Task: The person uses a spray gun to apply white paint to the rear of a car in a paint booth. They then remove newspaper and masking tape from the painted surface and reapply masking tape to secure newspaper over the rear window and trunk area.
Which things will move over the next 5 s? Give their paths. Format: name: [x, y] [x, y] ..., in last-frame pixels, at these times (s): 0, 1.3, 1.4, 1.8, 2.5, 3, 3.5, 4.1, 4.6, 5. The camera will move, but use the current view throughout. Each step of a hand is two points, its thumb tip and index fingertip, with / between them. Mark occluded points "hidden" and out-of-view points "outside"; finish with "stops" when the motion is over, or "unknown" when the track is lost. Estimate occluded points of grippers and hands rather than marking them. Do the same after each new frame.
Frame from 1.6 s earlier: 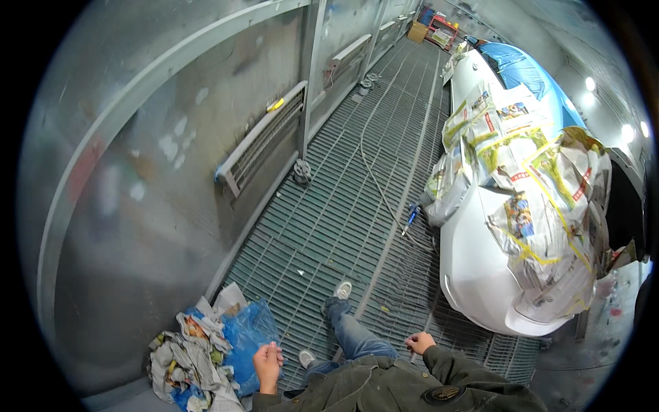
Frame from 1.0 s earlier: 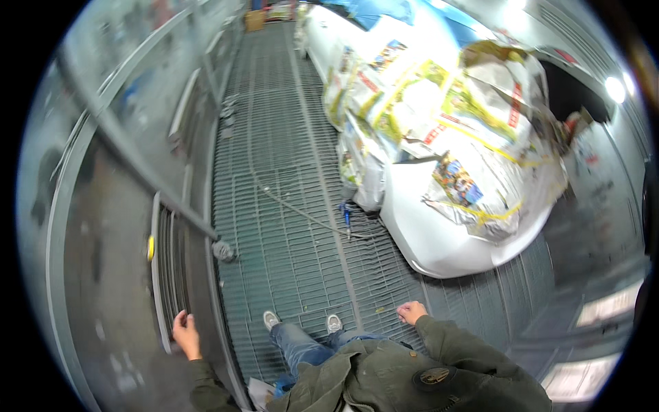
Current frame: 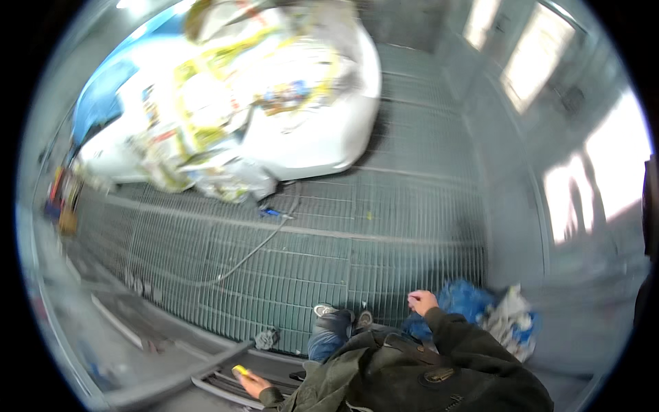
yellow masking tape roll: [241, 372] [188, 302] [160, 298] [123, 280] [84, 236] [81, 242] [77, 243] [67, 233] [57, 228] [50, 219]
left hand: [247, 374]/[243, 376] [213, 306]/[221, 300] [187, 306]/[193, 301] [141, 296]/[144, 292] [96, 244]/[104, 238] [86, 236]/[95, 238] [86, 242]/[89, 238] [80, 242]/[82, 242] [70, 235]/[71, 233] [60, 226]/[62, 223]
right hand: [406, 298]/[405, 296] [210, 306]/[216, 308] [182, 306]/[187, 308] [133, 291]/[138, 290] [89, 243]/[91, 246] [80, 247]/[82, 249] [78, 246]/[80, 248] [73, 234]/[74, 235] [60, 229]/[60, 230] [53, 220]/[53, 222]

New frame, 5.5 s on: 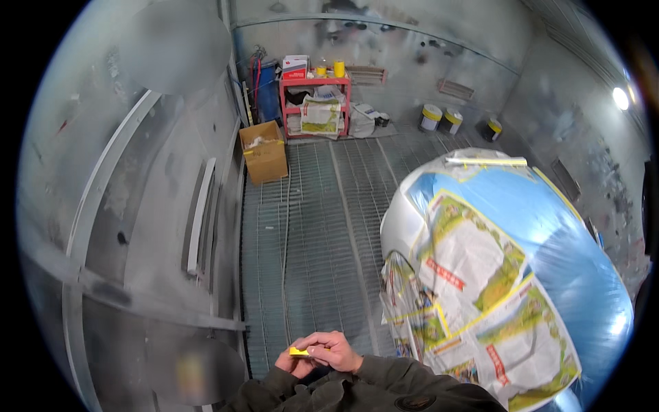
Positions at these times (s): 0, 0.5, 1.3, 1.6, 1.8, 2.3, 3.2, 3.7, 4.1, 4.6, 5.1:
yellow masking tape roll: [300, 352] [353, 188] hidden hidden hidden [333, 120] [315, 159] [268, 279] outside hidden hidden
green and red printed newspaper sheet: [320, 115] [320, 115] [320, 115] [320, 115] [322, 116] [310, 135] [348, 143] [348, 250] [377, 383] outside hidden
left hand: [303, 342]/[313, 342] [281, 209]/[287, 212] [320, 118]/[313, 120] [330, 114]/[329, 114] [336, 113]/[339, 111] [324, 117]/[322, 117] [312, 136]/[313, 140] [305, 231]/[309, 234] [321, 395]/[318, 402] outside unknown
right hand: [308, 347]/[297, 343] [345, 190]/[341, 192] [368, 130]/[366, 134] [369, 145]/[366, 147] [342, 146]/[340, 149] [328, 116]/[326, 120] [307, 146]/[323, 143] [278, 247]/[288, 252] [291, 391]/[305, 407] outside unknown

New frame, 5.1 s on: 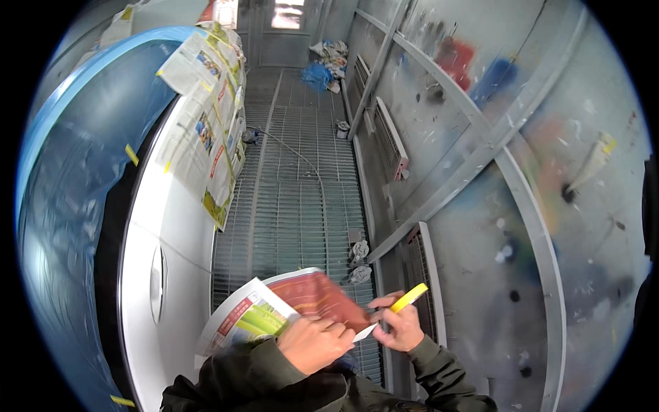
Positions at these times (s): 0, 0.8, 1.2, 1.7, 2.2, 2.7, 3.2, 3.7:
yellow masking tape roll: [409, 299] [405, 99] [442, 56] [469, 16] [440, 6] [433, 15] [429, 20] [425, 19]
green and red printed newspaper sheet: [283, 314] [332, 94] [380, 48] [427, 41] [433, 40] [428, 34] stops
left hand: [350, 349]/[336, 342] [322, 82]/[322, 81] [379, 32]/[380, 31] [424, 8]/[426, 7] [433, 28]/[437, 23] [431, 12]/[436, 13] [421, 20]/[433, 17] [422, 25]/[428, 9]
right hand: [375, 326]/[374, 320] [383, 110]/[385, 108] [422, 63]/[425, 61] [460, 21]/[463, 22] [437, 7]/[443, 5] [432, 15]/[441, 12] [425, 29]/[424, 23] [425, 28]/[424, 24]

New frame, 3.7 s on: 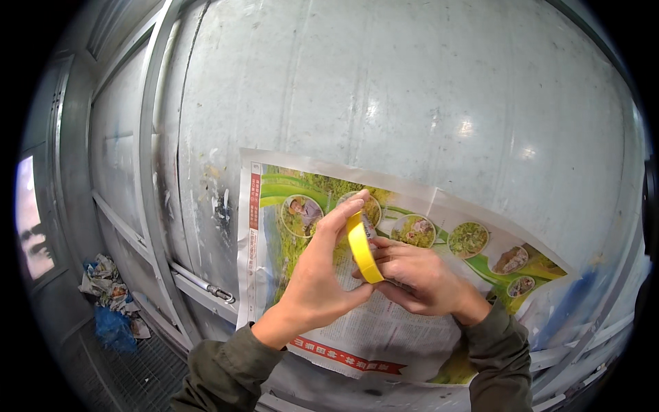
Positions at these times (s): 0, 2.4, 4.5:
yellow masking tape roll: [364, 248] hidden [577, 227]
green and red printed newspaper sheet: [386, 283] [309, 261] [409, 272]
left hand: [378, 284]/[362, 202] [428, 256]/[416, 249] [509, 289]/[533, 244]
right hand: [385, 283]/[381, 278] [389, 258]/[388, 231] [586, 238]/[583, 232]

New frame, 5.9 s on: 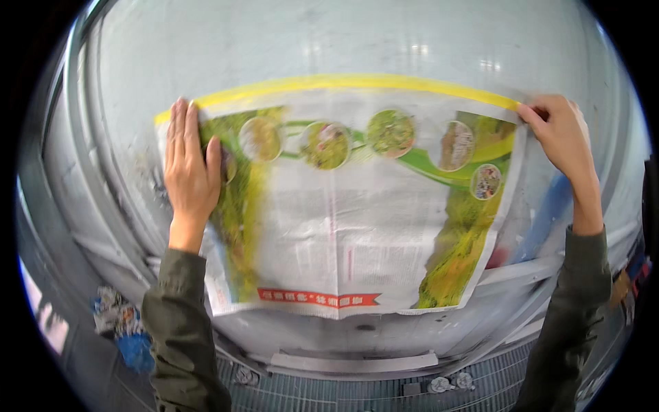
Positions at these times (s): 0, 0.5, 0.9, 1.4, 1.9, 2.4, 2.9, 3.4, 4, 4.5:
yellow masking tape roll: hidden hidden hidden [111, 320] [113, 405] outside outside outside outside outside
green and red printed newspaper sheet: [340, 201] [276, 291] [162, 382] outside outside outside outside outside outside outside
left hand: [213, 138]/[196, 104] [256, 236]/[250, 235] [191, 409]/[181, 396] outside outside outside outside outside outside outside

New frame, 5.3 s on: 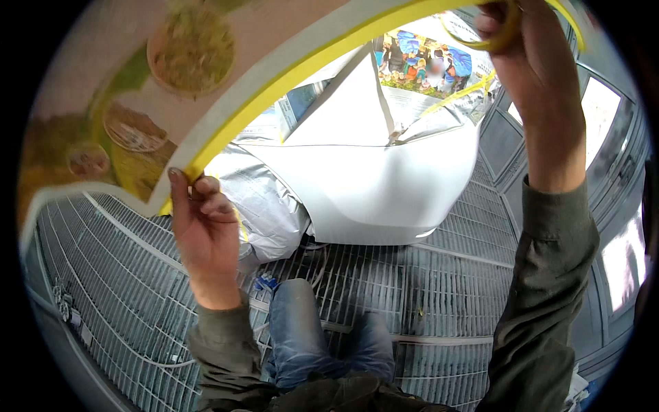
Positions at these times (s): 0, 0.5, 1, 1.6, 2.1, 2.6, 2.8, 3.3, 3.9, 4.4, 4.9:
yellow masking tape roll: [479, 23] [515, 142] [499, 187] [482, 190] [482, 189] [484, 190] [483, 190] [487, 191] hidden hidden hidden
green and red printed newspaper sheet: [206, 67] [336, 94] [333, 122] [330, 125] [329, 126] [331, 127] [330, 128] [329, 127] [336, 126] [350, 129] [355, 131]
left hand: [170, 179]/[187, 162] [193, 141]/[199, 128] [246, 142]/[240, 137] [259, 144]/[246, 146] [260, 145]/[245, 146] [259, 145]/[246, 140] [260, 145]/[245, 143] [255, 143]/[231, 135] [311, 110]/[299, 112] [299, 120]/[295, 115] [289, 146]/[286, 142]
right hand: outside [535, 121]/[524, 119] [504, 169]/[505, 175] [482, 170]/[484, 182] [481, 169]/[483, 178] [481, 171]/[483, 181] [481, 170]/[484, 181] [484, 172]/[489, 182] [477, 162]/[482, 172] [471, 161]/[478, 172] [467, 165]/[474, 170]

